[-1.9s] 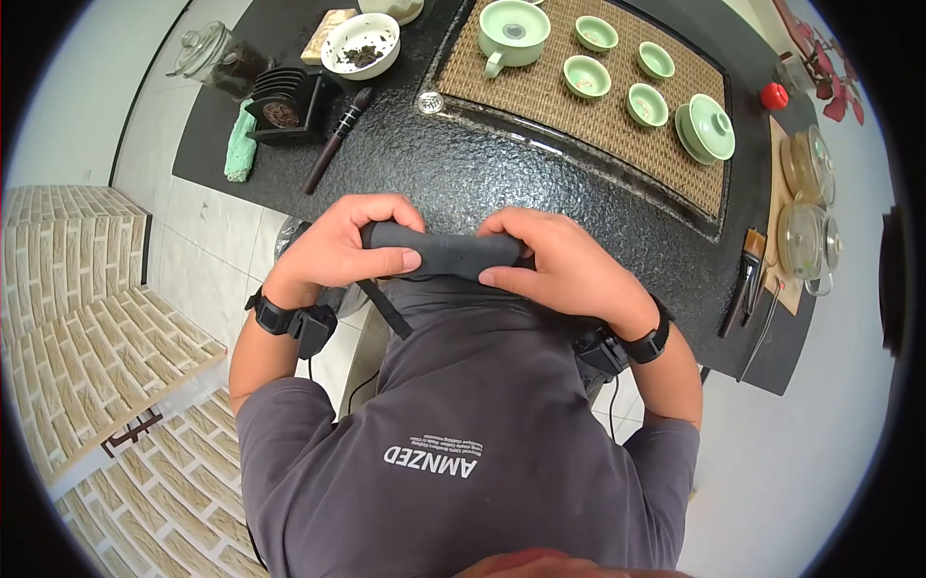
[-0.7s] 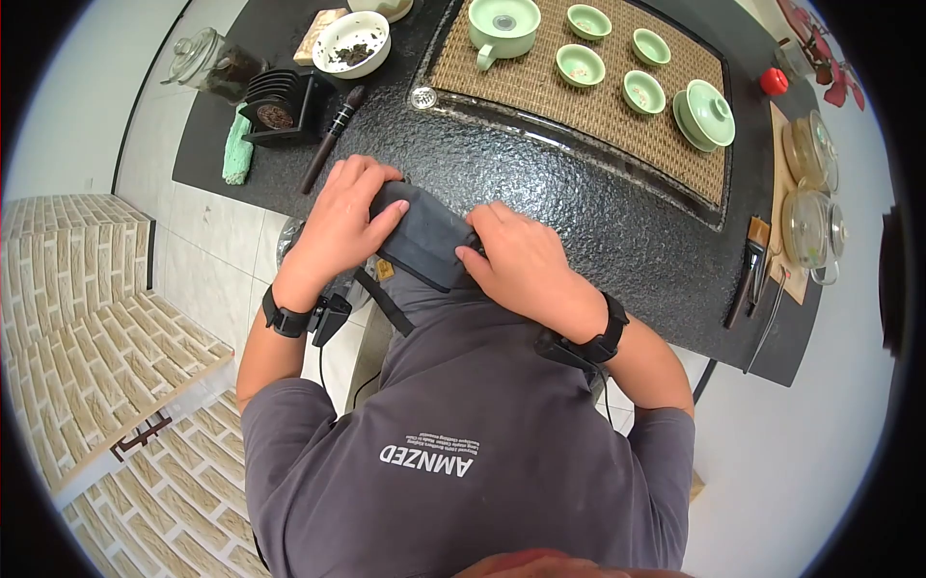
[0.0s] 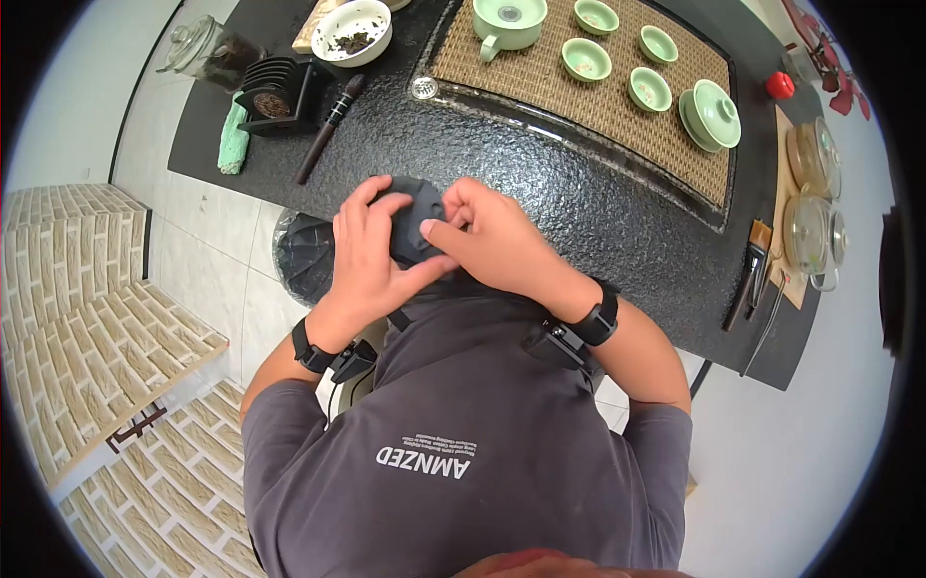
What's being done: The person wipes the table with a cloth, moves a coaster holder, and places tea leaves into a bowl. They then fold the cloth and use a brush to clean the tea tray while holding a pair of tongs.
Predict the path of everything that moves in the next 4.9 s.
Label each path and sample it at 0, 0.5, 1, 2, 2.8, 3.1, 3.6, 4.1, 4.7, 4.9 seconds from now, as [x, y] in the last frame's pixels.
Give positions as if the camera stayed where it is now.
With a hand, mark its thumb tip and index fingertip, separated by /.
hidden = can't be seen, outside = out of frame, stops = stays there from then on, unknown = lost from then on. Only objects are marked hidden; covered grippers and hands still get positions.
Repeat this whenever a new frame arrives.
dark grey cloth: [414, 217] [402, 172] [403, 157] [465, 125] [540, 140] [430, 128] [389, 122] [696, 265] [406, 153] [546, 178]
left hand: [445, 261]/[408, 195] [392, 201]/[407, 167] [390, 171]/[401, 137] [447, 139]/[482, 116] [514, 156]/[550, 143] [410, 141]/[437, 113] [400, 128]/[396, 108] [672, 254]/[684, 240] [411, 157]/[407, 135] [542, 189]/[553, 165]
right hand: [433, 233]/[450, 219] [594, 283]/[597, 278] [700, 305]/[702, 303] unknown

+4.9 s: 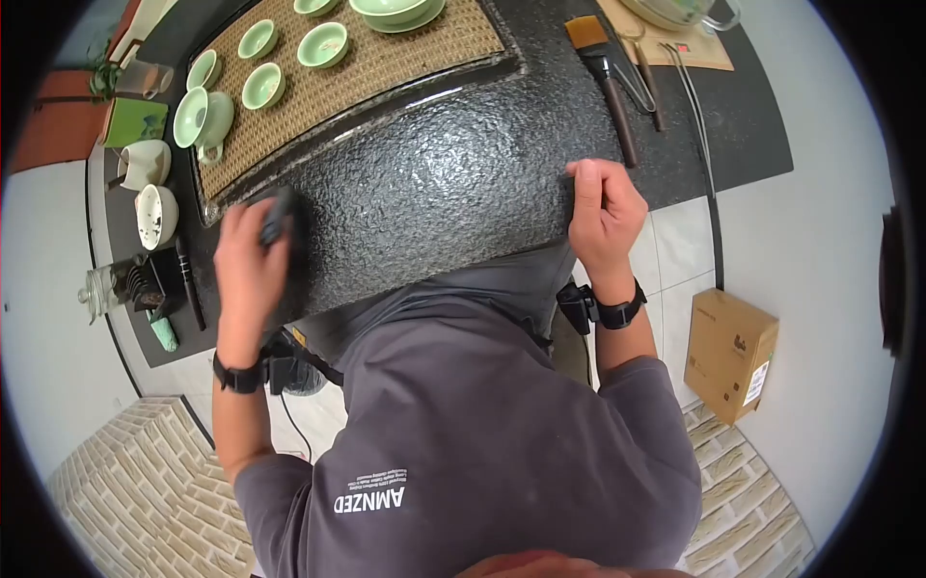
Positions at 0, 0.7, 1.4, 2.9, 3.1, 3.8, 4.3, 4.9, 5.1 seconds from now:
dark grey cloth: [278, 217] [578, 67] [525, 84] [521, 33] outside outside outside [215, 11] outside
left hand: [282, 227]/[274, 203] [557, 81]/[565, 54] [234, 253]/[231, 239] [141, 261]/[143, 249] [164, 268]/[166, 257] [201, 301]/[187, 287] stops
right hand: [584, 162]/[574, 171] [597, 173]/[590, 196] [578, 108]/[555, 44] [543, 31]/[522, 15] outside outside outside [213, 18]/[213, 9] unknown

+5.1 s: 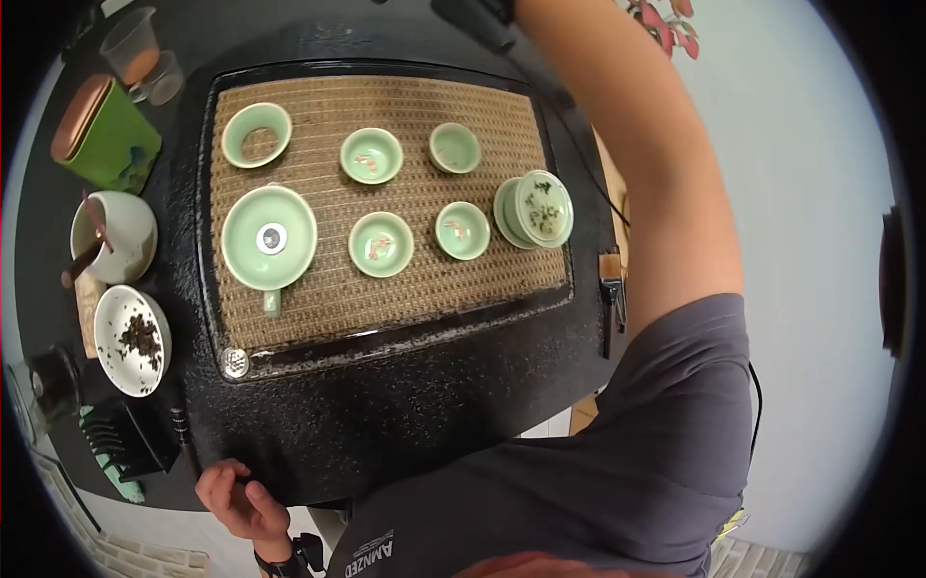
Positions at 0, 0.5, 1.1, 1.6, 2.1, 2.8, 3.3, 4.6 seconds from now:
dark grey cloth: [349, 17] [578, 54] [545, 55] [329, 9] [205, 101] [208, 243] [244, 386] [456, 383]

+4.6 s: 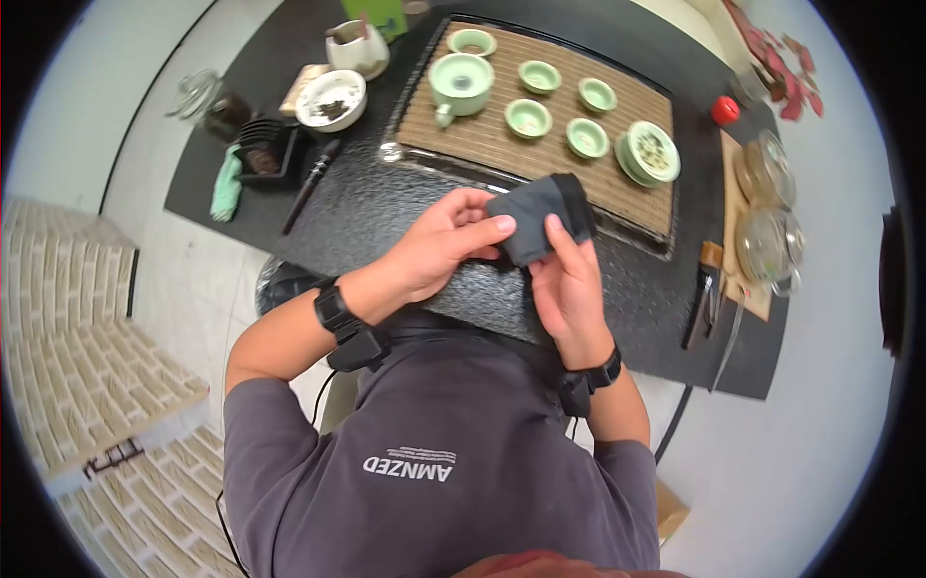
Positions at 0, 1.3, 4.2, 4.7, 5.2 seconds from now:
dark grey cloth: [541, 217] [283, 80] stops
pale green gaiwan lid: [654, 150] [654, 150] [680, 145] [687, 151] [674, 163]
left hand: [509, 222]/[501, 205] [278, 48]/[263, 48] [679, 123]/[668, 115] [679, 132]/[676, 126] [644, 153]/[660, 153]
right hand: [556, 218]/[547, 195] [614, 331]/[604, 323] [657, 337]/[658, 360] unknown

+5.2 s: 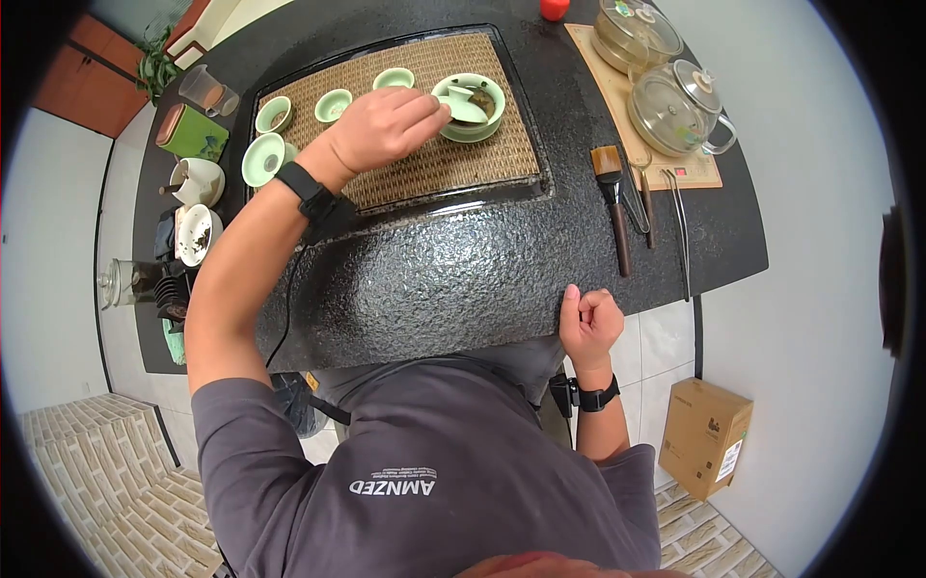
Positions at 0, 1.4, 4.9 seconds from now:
pale green gaiwan lid: [462, 108] [469, 72] [463, 99]
left hand: [430, 120]/[443, 109] [372, 162]/[366, 149] [225, 322]/[233, 324]

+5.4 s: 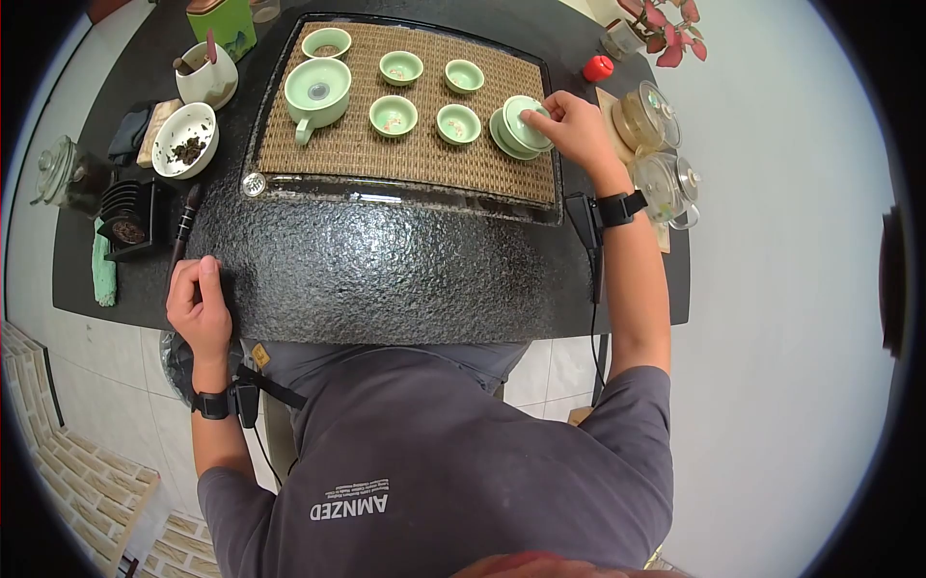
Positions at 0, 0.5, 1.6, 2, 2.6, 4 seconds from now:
left hand: [207, 260]/[212, 267] [207, 260]/[213, 267] [207, 259]/[212, 267] [206, 259]/[212, 266] [206, 259]/[211, 264] [288, 206]/[290, 207]
right hand: [526, 115]/[548, 115] [525, 115]/[550, 117] [548, 94]/[556, 96] [538, 98]/[542, 96] [537, 98]/[539, 97] [588, 121]/[558, 127]

